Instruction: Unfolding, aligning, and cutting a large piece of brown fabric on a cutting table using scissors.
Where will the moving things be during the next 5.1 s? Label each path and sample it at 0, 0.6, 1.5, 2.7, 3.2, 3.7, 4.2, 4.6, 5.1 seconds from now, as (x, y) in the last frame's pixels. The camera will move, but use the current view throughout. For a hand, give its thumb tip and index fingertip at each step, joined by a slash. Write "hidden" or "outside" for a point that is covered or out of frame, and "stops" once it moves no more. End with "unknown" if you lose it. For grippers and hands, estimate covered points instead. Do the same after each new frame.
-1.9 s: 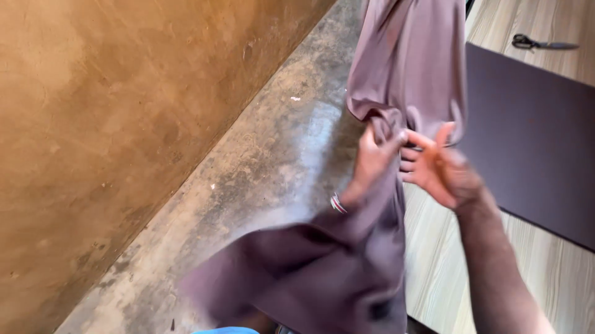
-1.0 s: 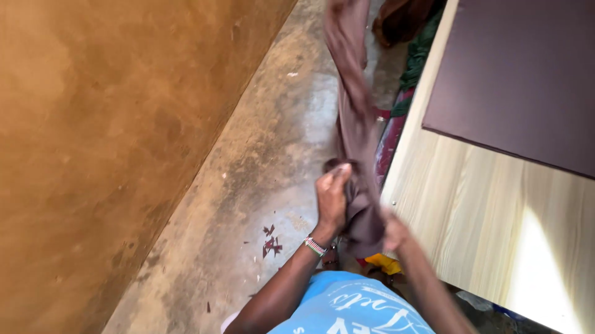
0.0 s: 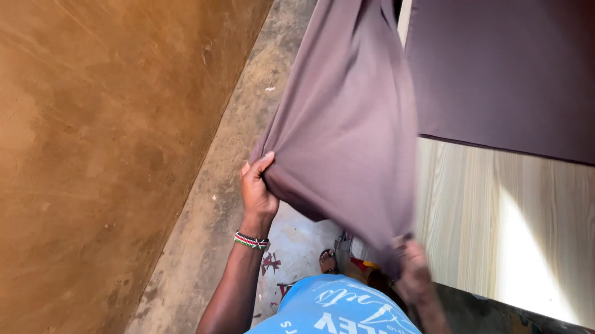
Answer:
large brown satin fabric: (344, 125) (349, 131) (360, 117) (351, 108) (356, 99) (375, 99) (350, 95) (352, 102) (349, 91)
left hand: (271, 157)/(265, 152) (340, 170)/(338, 166) (352, 173)/(335, 168) (315, 178)/(310, 173) (291, 180)/(293, 175) (287, 199)/(284, 198) (319, 187)/(314, 183) (316, 183)/(315, 183) (361, 153)/(358, 154)
right hand: (403, 244)/(394, 242) (350, 249)/(366, 258) (343, 250)/(361, 257) (382, 195)/(388, 200) (402, 177)/(402, 181) (476, 168)/(472, 174) (379, 197)/(377, 200) (378, 211)/(371, 213) (363, 164)/(360, 172)

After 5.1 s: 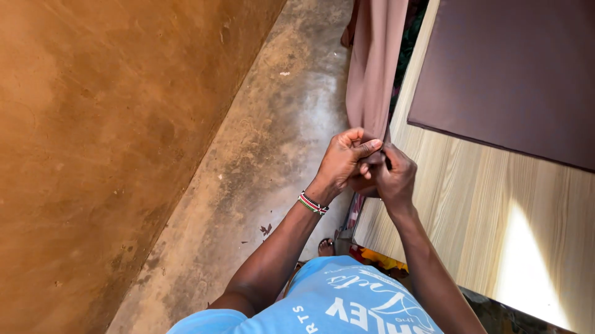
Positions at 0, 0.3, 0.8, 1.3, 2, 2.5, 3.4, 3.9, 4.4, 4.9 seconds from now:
large brown satin fabric: (374, 74) (375, 87) (382, 102) (391, 95) (392, 96) (390, 108) (387, 100) (237, 62) (233, 23) (440, 51)
left hand: (379, 139)/(375, 140) (348, 140)/(350, 140) (350, 152)/(350, 153) (285, 139)/(281, 134) (373, 166)/(377, 160) (367, 169)/(373, 165) (350, 127)/(355, 132) unknown
right hand: (379, 150)/(375, 158) (374, 175)/(376, 163) (395, 177)/(390, 178) (443, 176)/(440, 180) (385, 171)/(383, 167) (376, 178)/(373, 177) (388, 164)/(380, 161) (312, 184)/(302, 189) (349, 204)/(344, 199) (556, 195)/(560, 201)

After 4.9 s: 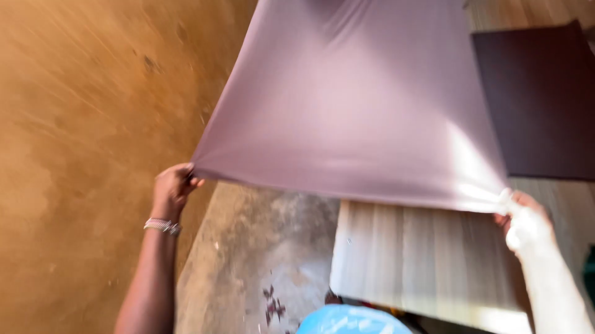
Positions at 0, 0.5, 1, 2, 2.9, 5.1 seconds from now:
large brown satin fabric: (353, 97) (453, 87) (482, 95) (484, 122) (484, 120) (493, 91)
left hand: (192, 168)/(193, 165) (289, 152)/(289, 151) (340, 148)/(337, 148) (350, 155)/(344, 154) (349, 154)/(346, 157) (355, 151)/(355, 154)
right hand: (502, 194)/(507, 199) (594, 154)/outside outside outside outside unknown

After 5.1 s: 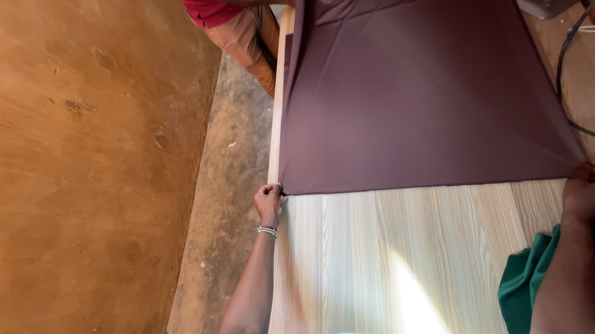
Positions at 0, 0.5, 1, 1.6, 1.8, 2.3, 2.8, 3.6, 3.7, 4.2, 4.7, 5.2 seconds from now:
large brown satin fabric: (414, 93) (413, 79) (416, 80) (416, 102) (418, 107) (424, 106) (391, 111) (414, 84) (408, 74) (406, 55) (403, 48) (404, 47)
left hand: (278, 183)/(279, 186) (280, 182)/(280, 187) (279, 184)/(280, 188) (285, 185)/(270, 180) (288, 186)/(272, 178) (293, 186)/(283, 179) (288, 184)/(279, 179) (292, 184)/(283, 178) (291, 183)/(282, 177) stops

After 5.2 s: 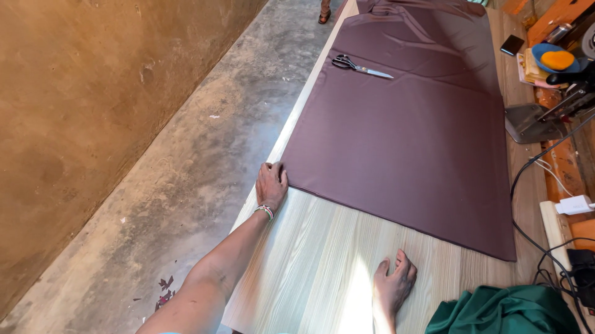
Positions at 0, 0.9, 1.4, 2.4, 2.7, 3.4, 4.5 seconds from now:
large brown satin fabric: (414, 111) (411, 126) (411, 126) (411, 126) (411, 126) (411, 126) (396, 83)
left hand: (284, 172)/(281, 166) (285, 175)/(282, 169) (269, 185)/(275, 174) (234, 184)/(229, 187) (248, 152)/(247, 155) (339, 36)/(348, 27) (408, 71)/(426, 65)
right hand: (388, 261)/(400, 252) (389, 261)/(399, 254) (315, 257)/(329, 252) (329, 244)/(336, 241) (328, 147)/(342, 147) (322, 88)/(339, 99) (346, 49)/(347, 60)

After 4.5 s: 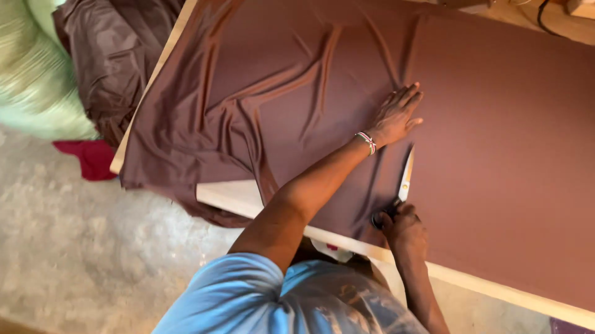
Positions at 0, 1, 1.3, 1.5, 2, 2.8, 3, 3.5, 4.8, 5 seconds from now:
large brown satin fabric: (372, 130) (372, 135) (337, 169) stops
black-handled tailor scissors: (403, 190) (405, 195) (403, 197) (404, 212) (359, 263) (359, 271) (359, 271) (359, 253) (364, 218) (370, 209)
left hand: (421, 121)/(421, 94) (434, 26)/(430, 5) (424, 54)/(420, 47) (385, 178)/(391, 155) (339, 235)/(356, 214) (333, 241)/(350, 224) (333, 242)/(350, 224) (331, 247)/(348, 231) (326, 259)/(350, 243) (330, 256)/(353, 244)
right hand: (381, 216)/(402, 215) (380, 220)/(394, 222) (384, 223)/(393, 224) (392, 243)/(398, 235) (337, 287)/(333, 306) (350, 331)/outside outside (346, 292)/(347, 306) (348, 235)/(350, 254) (355, 223)/(356, 242)

